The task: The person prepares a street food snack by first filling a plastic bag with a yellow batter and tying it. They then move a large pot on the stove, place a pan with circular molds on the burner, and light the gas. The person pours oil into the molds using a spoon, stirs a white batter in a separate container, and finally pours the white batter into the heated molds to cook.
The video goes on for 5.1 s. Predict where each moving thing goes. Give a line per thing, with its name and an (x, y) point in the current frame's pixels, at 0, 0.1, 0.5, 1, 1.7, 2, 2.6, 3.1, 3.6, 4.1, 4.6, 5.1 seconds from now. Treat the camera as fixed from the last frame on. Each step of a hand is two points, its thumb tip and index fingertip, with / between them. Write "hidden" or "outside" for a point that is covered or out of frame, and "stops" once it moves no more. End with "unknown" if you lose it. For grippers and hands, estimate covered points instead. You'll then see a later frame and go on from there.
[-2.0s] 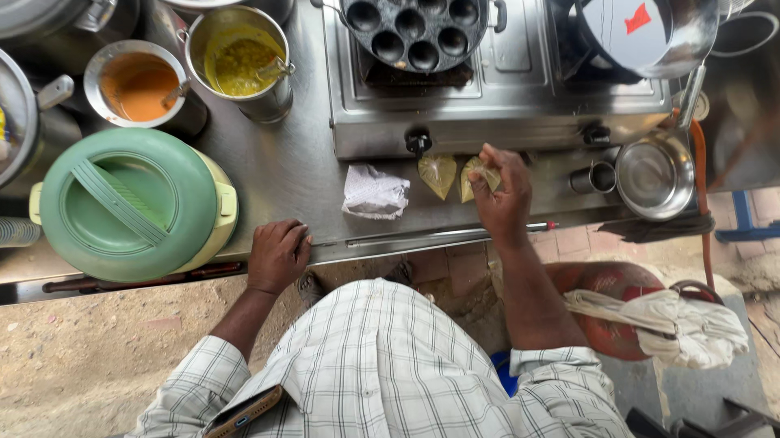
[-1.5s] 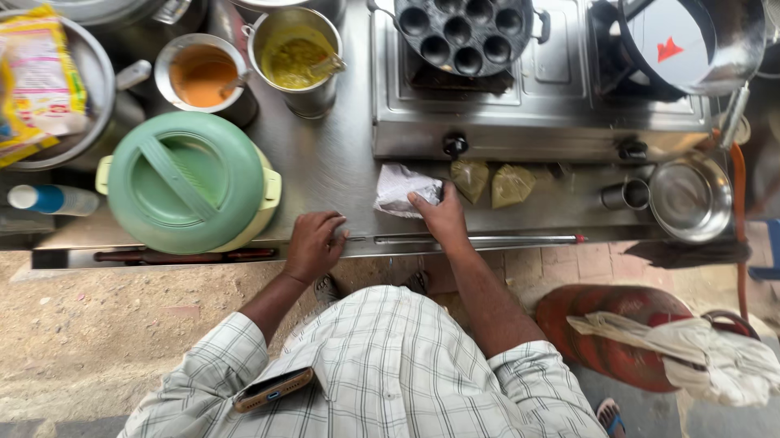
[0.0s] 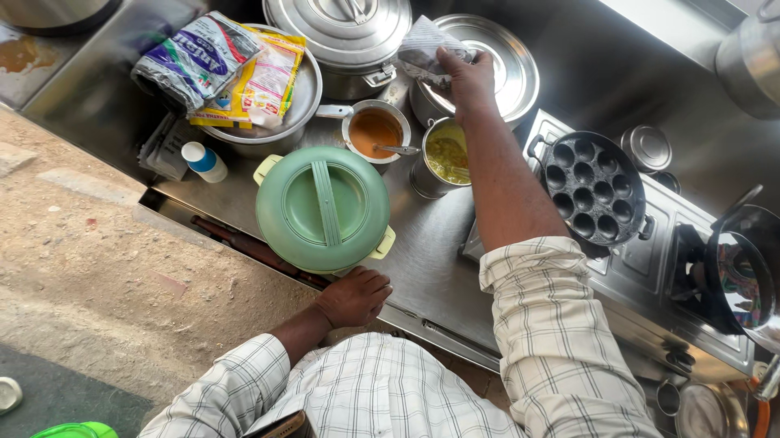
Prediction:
paper-wrapped parcel: (429, 51) (411, 43) outside outside hidden hidden hidden hidden hidden hidden hidden hidden
small plastic bag of yellow chutney: (566, 337) (566, 337) (566, 337) (566, 337) (566, 337) (544, 334) (500, 325) (492, 318) (498, 321) (497, 318) (524, 335) (525, 342)
small plastic bag of yellow chutney: (529, 312) (529, 312) (529, 312) (529, 312) (529, 312) (529, 312) (515, 303) (509, 300) (511, 302) (509, 301) (530, 314) (527, 315)
left hand: (380, 303)/(388, 289) (379, 303)/(388, 288) (380, 303)/(388, 288) (380, 299)/(387, 286) (364, 300)/(372, 286) stops
right hand: (441, 49)/(462, 49) (424, 39)/(442, 43) outside outside (599, 357)/(603, 352) (552, 332)/(552, 328) (514, 314)/(524, 304) (512, 307)/(518, 306) (512, 309)/(522, 302) (522, 309)/(526, 311) (535, 325)/(539, 326) (539, 329)/(548, 317)

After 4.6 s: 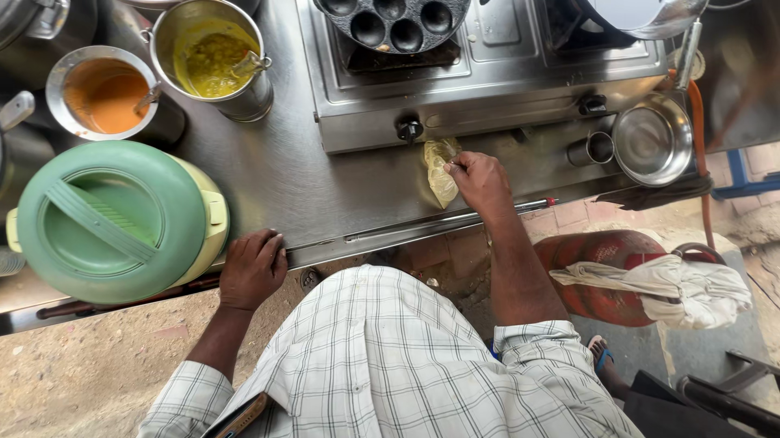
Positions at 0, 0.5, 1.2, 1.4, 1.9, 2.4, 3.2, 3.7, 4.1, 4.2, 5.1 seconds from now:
small plastic bag of yellow chutney: (442, 181) (450, 185) (460, 195) (534, 234) (652, 150) (645, 142) stops
small plastic bag of yellow chutney: (436, 158) (438, 159) (455, 168) (524, 198) (672, 129) (666, 121) stops
small steel oil cup: (592, 150) (592, 150) (592, 150) (592, 150) (592, 150) (592, 150) (592, 150) (581, 152) (590, 173) (572, 182) (384, 175)
small steel spoon: hidden hidden hidden hidden hidden hidden hidden (566, 148) (575, 171) (554, 184) (374, 198)
left hand: (282, 251)/(277, 236) (279, 251)/(276, 238) (278, 252)/(275, 238) (275, 252)/(273, 239) (261, 255)/(260, 240) (274, 253)/(270, 235) (306, 254)/(295, 229) (289, 252)/(267, 225) (299, 254)/(277, 223) (307, 251)/(285, 221) (395, 204)/(346, 150)
right hand: (447, 165)/(453, 162) (456, 165)/(460, 146) (474, 174)/(478, 174) (556, 205)/(556, 202) (686, 131)/(692, 133) (678, 174)/(694, 170) (619, 239)/(638, 229) (556, 163)/(599, 138) (562, 184)/(600, 155) (542, 197)/(578, 163) (390, 220)/(367, 141)

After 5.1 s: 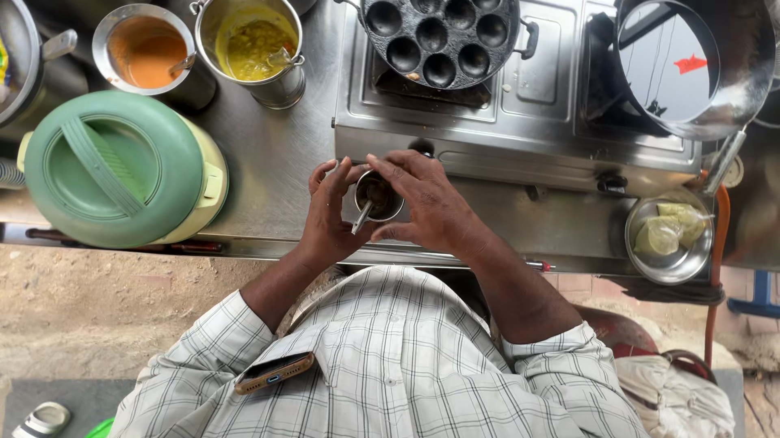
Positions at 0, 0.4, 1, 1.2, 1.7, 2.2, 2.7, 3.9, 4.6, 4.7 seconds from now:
small steel oil cup: (378, 196) (366, 174) (353, 132) (361, 109) (356, 18) (376, 21) outside outside outside outside
small steel spoon: (363, 215) (370, 193) (376, 139) (383, 133) (435, 36) (405, 41) outside outside outside outside
left hand: (385, 226)/(347, 162) (376, 209)/(332, 141) (355, 157)/(328, 92) (359, 136)/(334, 66) (377, 58)/outside (379, 60)/outside (362, 13)/outside outside outside outside
right hand: (372, 241)/(370, 159) (370, 223)/(361, 206) (388, 164)/(385, 153) (391, 145)/(388, 132) (451, 64)/(450, 49) (418, 51)/(414, 37) outside outside outside outside

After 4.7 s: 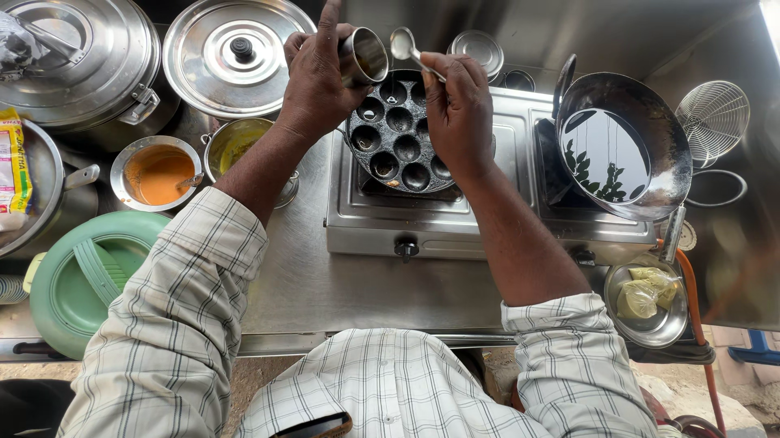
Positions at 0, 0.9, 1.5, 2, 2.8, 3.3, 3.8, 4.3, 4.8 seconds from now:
small steel oil cup: (364, 57) (379, 72) (378, 80) (401, 100) (404, 91) (387, 48) (409, 65) (406, 55) (429, 85)
small steel spoon: (412, 54) (420, 88) (432, 113) (423, 123) (427, 113) (439, 53) (430, 85) (467, 74) (447, 108)
left hand: (370, 89)/(335, 1) (383, 106)/(357, 13) (380, 114)/(354, 23) (400, 130)/(391, 37) (401, 120)/(392, 28) (390, 87)/outside (408, 102)/(396, 1) (409, 88)/outside (424, 117)/(428, 17)
right hand: (425, 73)/(423, 59) (431, 108)/(429, 93) (444, 139)/(444, 127) (430, 131)/(429, 120) (434, 121)/(431, 109) (449, 71)/(448, 56) (439, 92)/(437, 79) (478, 97)/(477, 82) (456, 118)/(455, 107)

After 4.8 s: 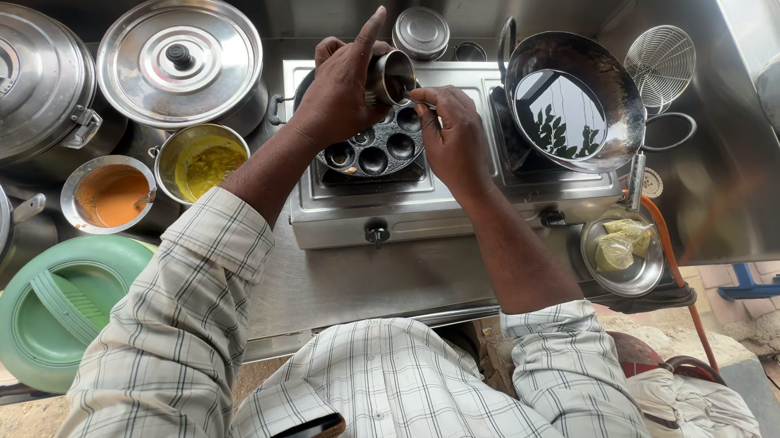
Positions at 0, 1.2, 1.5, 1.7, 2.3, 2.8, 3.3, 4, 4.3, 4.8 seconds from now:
small steel oil cup: (390, 77) (382, 90) (371, 93) (374, 99) (345, 90) (324, 86) (327, 88) (328, 76) (324, 84) (311, 94)
small steel spoon: (409, 96) (425, 100) (423, 104) (419, 101) (403, 103) (400, 93) (418, 90) (383, 79) (403, 65) (381, 35)
left hand: (391, 107)/(377, 11) (386, 125)/(359, 34) (378, 125)/(345, 41) (381, 132)/(349, 43) (356, 123)/(308, 38) (335, 117)/(280, 33) (341, 118)/(284, 36) (341, 108)/(287, 25) (337, 114)/(278, 33) (331, 124)/(254, 43)
right hand: (420, 105)/(418, 94) (438, 126)/(437, 114) (436, 130)/(433, 117) (432, 131)/(430, 119) (420, 127)/(414, 116) (418, 124)/(409, 111) (434, 108)/(431, 95) (400, 93)/(395, 82) (416, 80)/(411, 68) (396, 54)/(389, 40)

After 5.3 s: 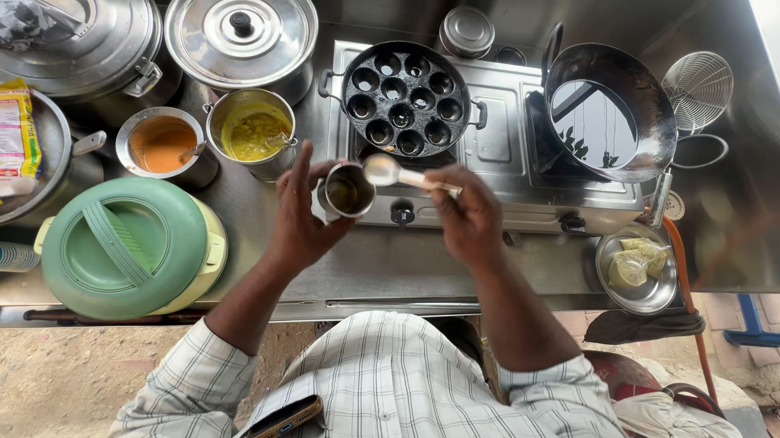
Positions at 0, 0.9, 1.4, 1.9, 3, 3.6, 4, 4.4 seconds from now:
small steel oil cup: (346, 191) (319, 282) (315, 283) (314, 285) (428, 245) (436, 246) (443, 250) (443, 250)
small steel spoon: (408, 178) (335, 283) (329, 282) (330, 291) (440, 255) (446, 257) stops
orange banknote: hidden outside outside (501, 321) (559, 351) (531, 319) (531, 319) hidden
steel cash drawer: hidden hidden hidden hidden (496, 333) (495, 334) (495, 326) (507, 302)
left hand: (356, 217)/(303, 148) (331, 300)/(277, 262) (325, 299)/(269, 266) (322, 301)/(287, 253) (432, 267)/(422, 209) (437, 269)/(430, 210) (390, 293)/(380, 240) (347, 304)/(340, 262)
right hand: (432, 188)/(428, 175) (317, 26)/outside outside (519, 326)/(518, 318) (540, 355)/(532, 344) (532, 358)/(527, 351) (545, 342)/(527, 331) (543, 307)/(520, 280)

